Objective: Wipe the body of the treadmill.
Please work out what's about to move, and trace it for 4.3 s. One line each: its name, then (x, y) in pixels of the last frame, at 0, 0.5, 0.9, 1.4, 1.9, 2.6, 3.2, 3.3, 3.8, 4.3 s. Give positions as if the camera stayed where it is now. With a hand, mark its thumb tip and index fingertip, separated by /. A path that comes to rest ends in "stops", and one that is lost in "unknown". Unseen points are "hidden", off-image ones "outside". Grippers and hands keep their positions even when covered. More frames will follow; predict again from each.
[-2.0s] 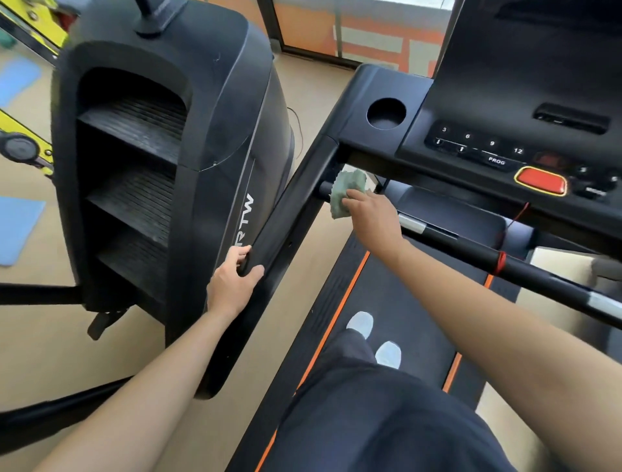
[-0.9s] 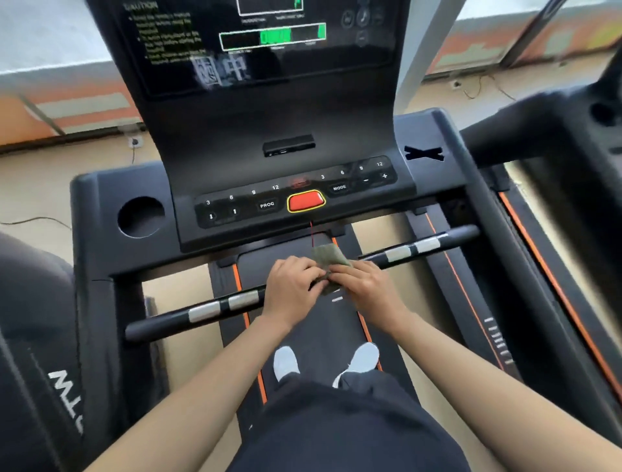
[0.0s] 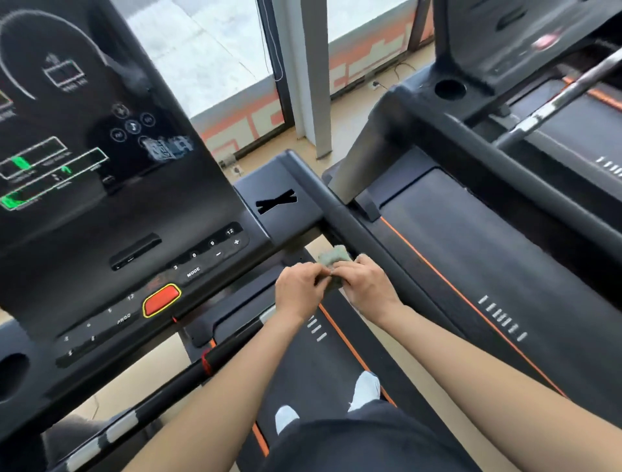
green cleaning cloth: (334, 259) (347, 239) (284, 201) (308, 187) (285, 176) (291, 172) (369, 240) (380, 253) (466, 348) (558, 465)
left hand: (328, 277)/(326, 276) (348, 243)/(347, 233) (291, 213)/(291, 207) (312, 195)/(312, 189) (287, 181)/(288, 177) (293, 176)/(294, 172) (368, 255)/(374, 241) (373, 267)/(382, 252) (465, 361)/(467, 345) (574, 449)/(552, 424)
right hand: (346, 275)/(333, 272) (359, 253)/(363, 231) (353, 259)/(370, 226) (354, 257)/(369, 225) (352, 258)/(367, 224) (354, 257)/(367, 227) (376, 263)/(382, 249) (388, 272)/(393, 267) (474, 373)/(482, 370) outside

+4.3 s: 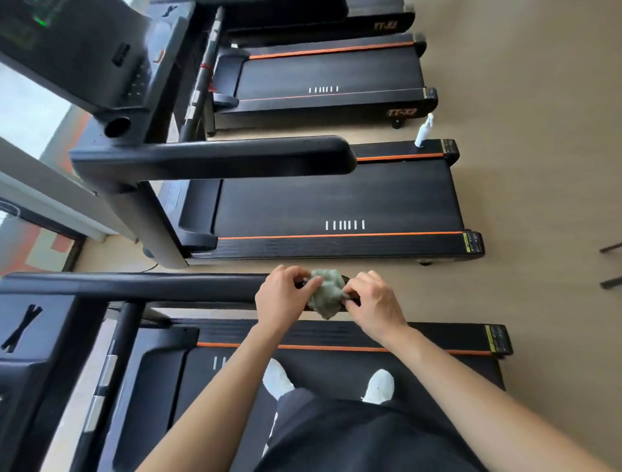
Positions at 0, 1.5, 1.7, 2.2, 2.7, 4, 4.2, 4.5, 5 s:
green cleaning cloth: (328, 292) (373, 212) (378, 184) (352, 138) (329, 141) (309, 140) (295, 140) (267, 144) (223, 148)
left hand: (320, 276)/(310, 274) (372, 186)/(363, 188) (358, 170)/(358, 164) (314, 150)/(316, 151) (335, 149)/(320, 139) (310, 138)/(288, 144) (295, 138)/(274, 146) (267, 141)/(246, 151) (225, 144)/(207, 157)
right hand: (348, 304)/(348, 299) (388, 224)/(387, 213) (402, 208)/(411, 207) (371, 110)/(371, 110) (351, 134)/(340, 126) (316, 135)/(289, 136) (302, 137)/(274, 137) (274, 141)/(245, 141) (231, 144)/(202, 146)

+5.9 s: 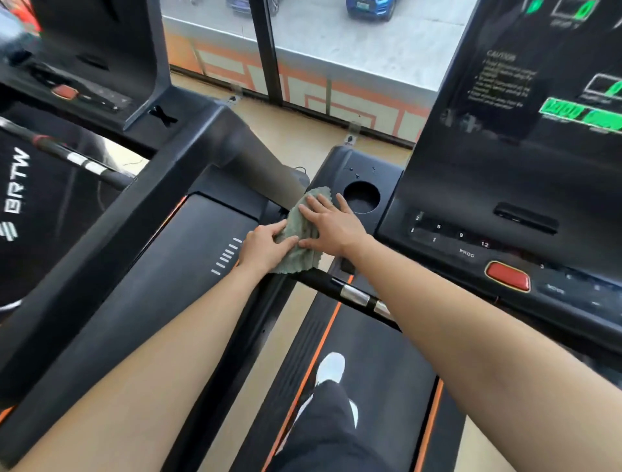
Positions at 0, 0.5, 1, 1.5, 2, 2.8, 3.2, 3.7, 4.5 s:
green cleaning cloth: (301, 232) (340, 182) (360, 173) (359, 164) (357, 164) (328, 209) (344, 170) (358, 189) (348, 189)
left hand: (298, 238)/(287, 220) (334, 183)/(327, 162) (351, 174)/(360, 155) (346, 181)/(347, 167) (343, 182)/(348, 160) (299, 228)/(287, 208) (303, 237)/(286, 210) (303, 237)/(288, 213) (281, 263)/(263, 251)
right hand: (298, 240)/(300, 202) (341, 179)/(350, 156) (369, 190)/(378, 167) (354, 183)/(365, 165) (358, 184)/(359, 161) (323, 235)/(324, 208) (328, 181)/(332, 159) (348, 212)/(357, 192) (329, 215)/(341, 189)

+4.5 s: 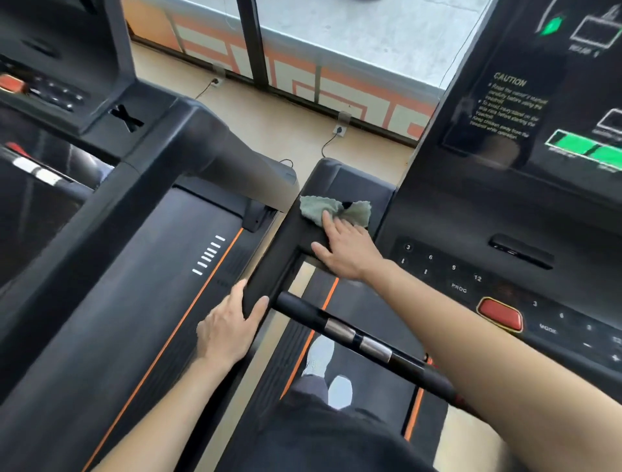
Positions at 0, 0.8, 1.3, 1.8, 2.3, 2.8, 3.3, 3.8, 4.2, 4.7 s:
green cleaning cloth: (334, 212) (343, 216) (334, 235) (310, 217) (361, 185) (308, 240) (273, 248) (249, 290) (245, 280) (205, 360)
left hand: (260, 297)/(241, 279) (261, 293)/(240, 284) (261, 294)/(240, 285) (261, 293)/(240, 283) (261, 293)/(241, 283) (261, 294)/(241, 281) (256, 295)/(242, 285) (201, 315)/(212, 305) (139, 461)/(149, 462) (135, 462)/outside
right hand: (314, 242)/(327, 210) (332, 241)/(338, 220) (333, 273)/(334, 239) (298, 244)/(296, 216) (358, 207)/(364, 182) (316, 259)/(302, 233) (272, 269)/(261, 251) (245, 314)/(237, 283) (236, 303)/(248, 286) (193, 388)/(203, 361)

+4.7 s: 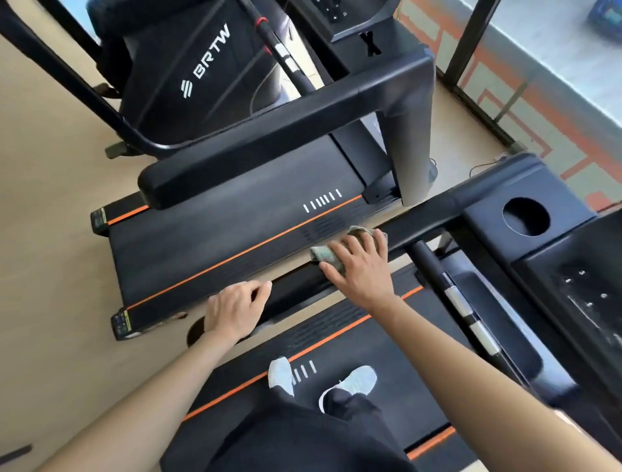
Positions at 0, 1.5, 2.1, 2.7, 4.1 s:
green cleaning cloth: (340, 248) (215, 323) (191, 345) (213, 334) (339, 258)
left hand: (264, 280)/(255, 301) (209, 350)/(198, 324) (185, 361)/(189, 339) (198, 323)/(203, 313) (331, 248)/(330, 251)
right hand: (325, 260)/(335, 249) (232, 347)/(218, 312) (199, 361)/(192, 339) (210, 322)/(224, 309) (345, 239)/(341, 244)

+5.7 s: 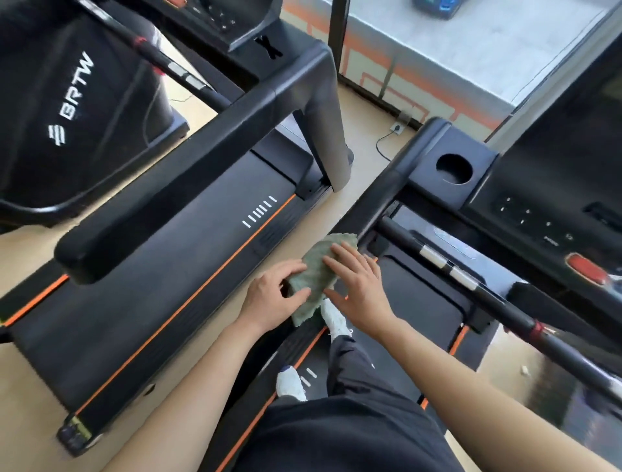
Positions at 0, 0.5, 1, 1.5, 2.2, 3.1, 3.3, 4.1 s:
green cleaning cloth: (319, 273) (315, 293) (335, 273) (359, 246) (321, 285) (234, 392) (236, 391) (311, 296)
left hand: (308, 291)/(307, 268) (306, 296)/(312, 274) (334, 270)/(344, 246) (361, 245)/(375, 221) (321, 293)/(328, 268) (221, 407)/(224, 388) (221, 406)/(223, 383) (298, 317)/(306, 283)
right hand: (325, 294)/(326, 259) (315, 305)/(335, 279) (337, 276)/(351, 263) (364, 244)/(370, 237) (320, 296)/(337, 278) (230, 412)/(247, 381) (237, 405)/(246, 382) (315, 295)/(332, 279)

